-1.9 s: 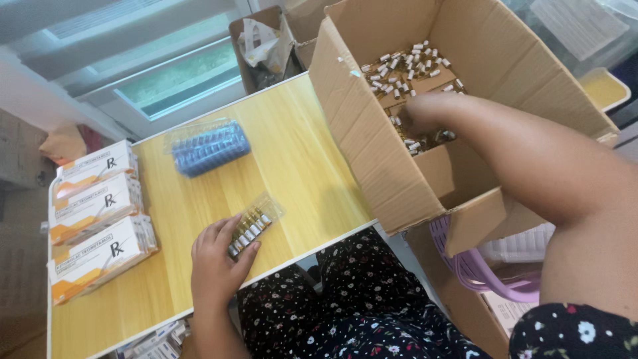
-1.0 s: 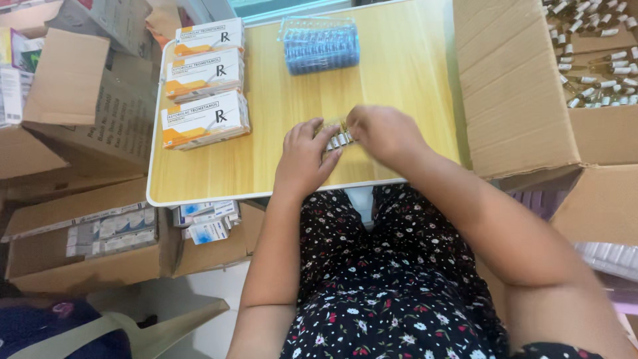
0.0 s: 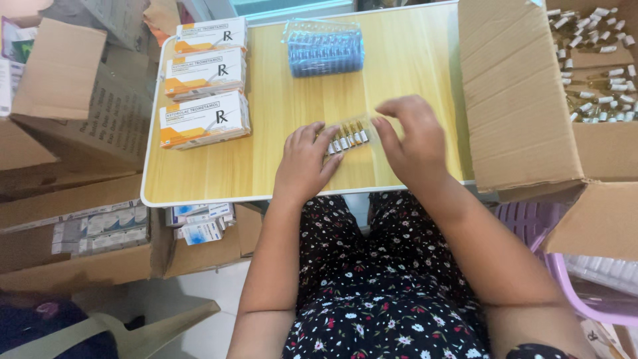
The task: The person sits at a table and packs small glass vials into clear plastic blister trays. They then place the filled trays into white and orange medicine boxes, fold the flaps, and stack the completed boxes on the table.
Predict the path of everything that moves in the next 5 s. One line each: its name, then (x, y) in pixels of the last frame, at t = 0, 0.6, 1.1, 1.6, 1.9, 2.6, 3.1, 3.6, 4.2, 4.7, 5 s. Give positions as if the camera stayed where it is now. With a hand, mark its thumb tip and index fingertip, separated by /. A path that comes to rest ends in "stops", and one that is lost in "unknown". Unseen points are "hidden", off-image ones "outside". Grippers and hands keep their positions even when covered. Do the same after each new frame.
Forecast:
clear plastic blister tray: (342, 138) (342, 138) (342, 138) (342, 138) (338, 123) stops
amber glass vial with white label: hidden hidden hidden hidden (386, 125) (359, 124) stops
left hand: (339, 154)/(334, 126) (343, 148)/(337, 124) (340, 143)/(333, 119) (337, 146)/(336, 117) (346, 157)/(352, 127) (344, 157)/(351, 133) (344, 157)/(351, 134) (344, 156)/(351, 137) (345, 157)/(350, 136) (345, 156)/(350, 126) (346, 153)/(343, 112)
right hand: (378, 118)/(382, 111) (588, 86)/(590, 61) (549, 90)/(553, 82) unknown

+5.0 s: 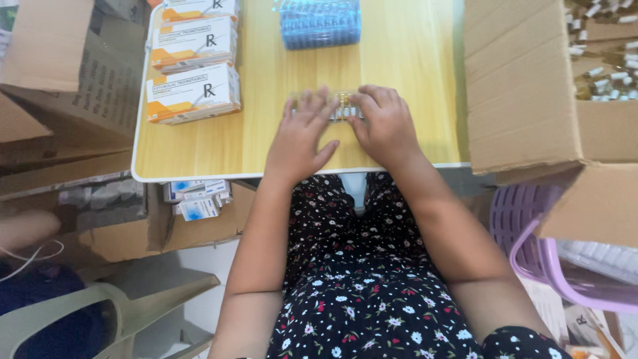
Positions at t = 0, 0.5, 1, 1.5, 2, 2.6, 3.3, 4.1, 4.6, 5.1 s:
clear plastic blister tray: (335, 107) (335, 107) (335, 107) (329, 118) (321, 98) stops
white and orange medicine box: hidden hidden hidden hidden outside outside outside (594, 350) (456, 277) (251, 169)
amber glass vial with white label: (351, 112) (351, 112) (351, 112) (354, 125) (347, 106) (347, 106) (347, 106) hidden hidden hidden
amber glass vial with white label: (362, 109) (362, 112) (362, 112) (363, 127) (355, 106) (355, 106) (355, 106) hidden hidden hidden
left hand: (336, 142)/(333, 98) (310, 122)/(277, 87) (297, 113)/(264, 91) (318, 126)/(289, 103) (312, 117)/(277, 86) (260, 118)/(245, 101) unknown
right hand: (353, 116)/(354, 101) (391, 163)/(391, 155) (389, 174)/(387, 160) (388, 175)/(386, 160) (394, 168)/(389, 152) (388, 191)/(385, 169) (460, 243)/(442, 226) (570, 338)/outside (566, 242)/outside (303, 134)/(300, 81)

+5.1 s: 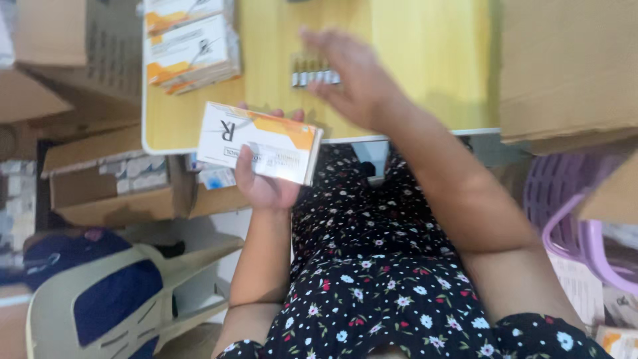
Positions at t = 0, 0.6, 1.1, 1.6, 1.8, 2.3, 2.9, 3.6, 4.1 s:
clear plastic blister tray: (321, 72) (313, 120) (323, 129) (312, 134) (328, 145) hidden hidden hidden hidden
white and orange medicine box: (259, 143) (237, 132) (258, 131) (254, 129) (275, 128) (297, 126) (340, 104) stops
amber glass vial with white label: hidden (332, 127) (345, 133) (340, 144) hidden hidden hidden hidden hidden
amber glass vial with white label: hidden (341, 128) (354, 134) (351, 146) hidden hidden hidden hidden hidden
left hand: (248, 151)/(249, 106) (236, 145)/(216, 103) (233, 148)/(247, 100) (227, 143)/(259, 100) (242, 144)/(281, 99) (247, 133)/(313, 97) (342, 143)/(326, 124) (336, 154)/(328, 146) (336, 152)/(329, 149)
right hand: (311, 102)/(306, 39) (318, 150)/(309, 93) (329, 160)/(320, 105) (356, 170)/(343, 123) (328, 164)/(322, 120) (336, 145)/(330, 126) (353, 140)/(360, 125) (360, 147)/(376, 139) (360, 144)/(373, 137)

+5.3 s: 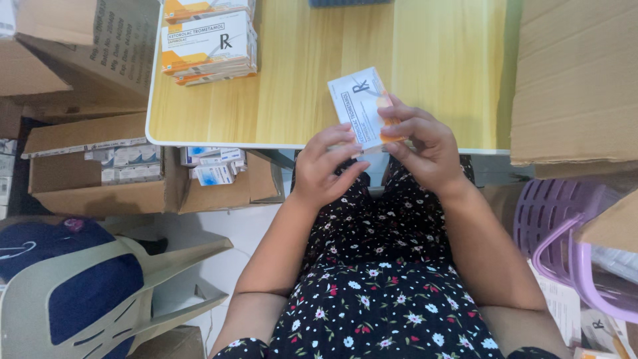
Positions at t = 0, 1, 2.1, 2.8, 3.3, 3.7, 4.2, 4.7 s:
white and orange medicine box: (364, 110) (199, 39) stops
white and orange medicine box: hidden hidden outside (526, 289) (402, 205) (364, 122) (352, 78) (352, 78)
left hand: (361, 155)/(356, 146) (295, 83)/(290, 62) (505, 231)/(519, 228) (499, 234)/(516, 229) (432, 226)/(431, 203) (344, 153)/(347, 150) (318, 23)/outside outside
right hand: (385, 145)/(386, 135) (392, 134)/(386, 112) outside outside (451, 222)/(447, 204) (380, 126)/(377, 106) (424, 218)/(419, 179) outside

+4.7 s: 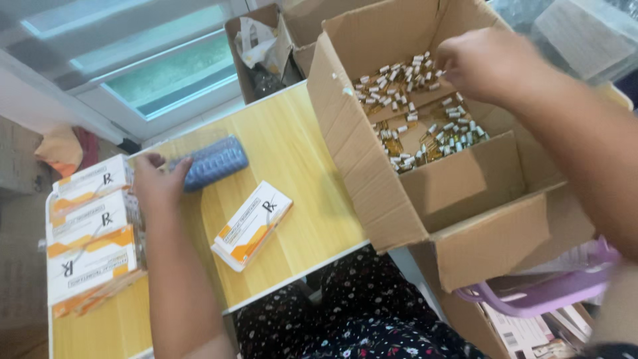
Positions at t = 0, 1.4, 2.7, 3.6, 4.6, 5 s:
clear plastic blister tray: (194, 150) (337, 57) (326, 76) (315, 62) (323, 77) (327, 91)
amber glass vial with white label: hidden (299, 92) (292, 102) (281, 100) (288, 106) (294, 106)
amber glass vial with white label: hidden hidden hidden (284, 94) (299, 104) (302, 102)
left hand: (188, 163)/(156, 160) (339, 130)/(301, 73) (287, 94)/(293, 75) (276, 98)/(282, 77) (289, 94)/(291, 79) (304, 103)/(303, 84)
right hand: (445, 80)/(441, 71) (310, 108)/(313, 96) (392, 130)/(394, 122) (309, 113)/(292, 105) (397, 147)/(387, 138) (348, 66)/(340, 61)

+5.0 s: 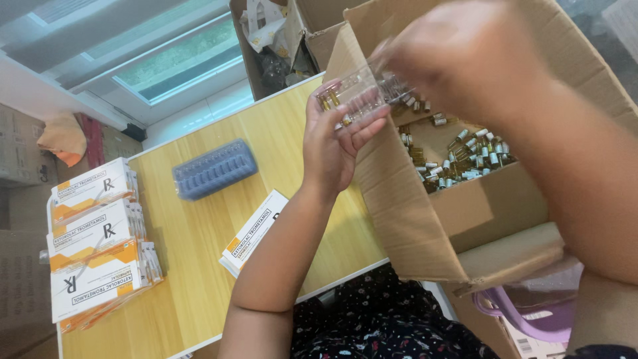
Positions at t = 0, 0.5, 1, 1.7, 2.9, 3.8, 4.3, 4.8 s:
clear plastic blister tray: (367, 90) (367, 81) (366, 75) (375, 85) (336, 64) (353, 77) (358, 85) (351, 76)
amber glass vial with white label: (328, 108) (325, 109) (317, 103) (325, 107) (289, 107) (311, 109) (315, 113) (303, 111)
amber glass vial with white label: (338, 103) (335, 106) (325, 99) (335, 102) (297, 99) (320, 104) (325, 108) (312, 106)
amber glass vial with white label: hidden (343, 96) (333, 94) (345, 98) (304, 92) (329, 98) (335, 103) (322, 99)
amber glass vial with white label: hidden hidden hidden hidden (312, 86) (338, 92) (345, 97) (331, 93)
amber glass vial with white label: hidden hidden hidden hidden hidden outside (355, 90) (341, 87)
left hand: (341, 106)/(339, 82) (327, 96)/(335, 81) (339, 98)/(329, 79) (354, 106)/(337, 79) (316, 94)/(294, 80) (349, 103)/(318, 79) (365, 114)/(325, 82) (348, 104)/(313, 80)
right hand: (404, 69)/(396, 63) (373, 109)/(344, 104) (469, 56)/(464, 42) (460, 98)/(456, 93) (453, 20)/(462, 17) (419, 28)/(423, 14) (353, 102)/(350, 63) (445, 13)/(457, 13)

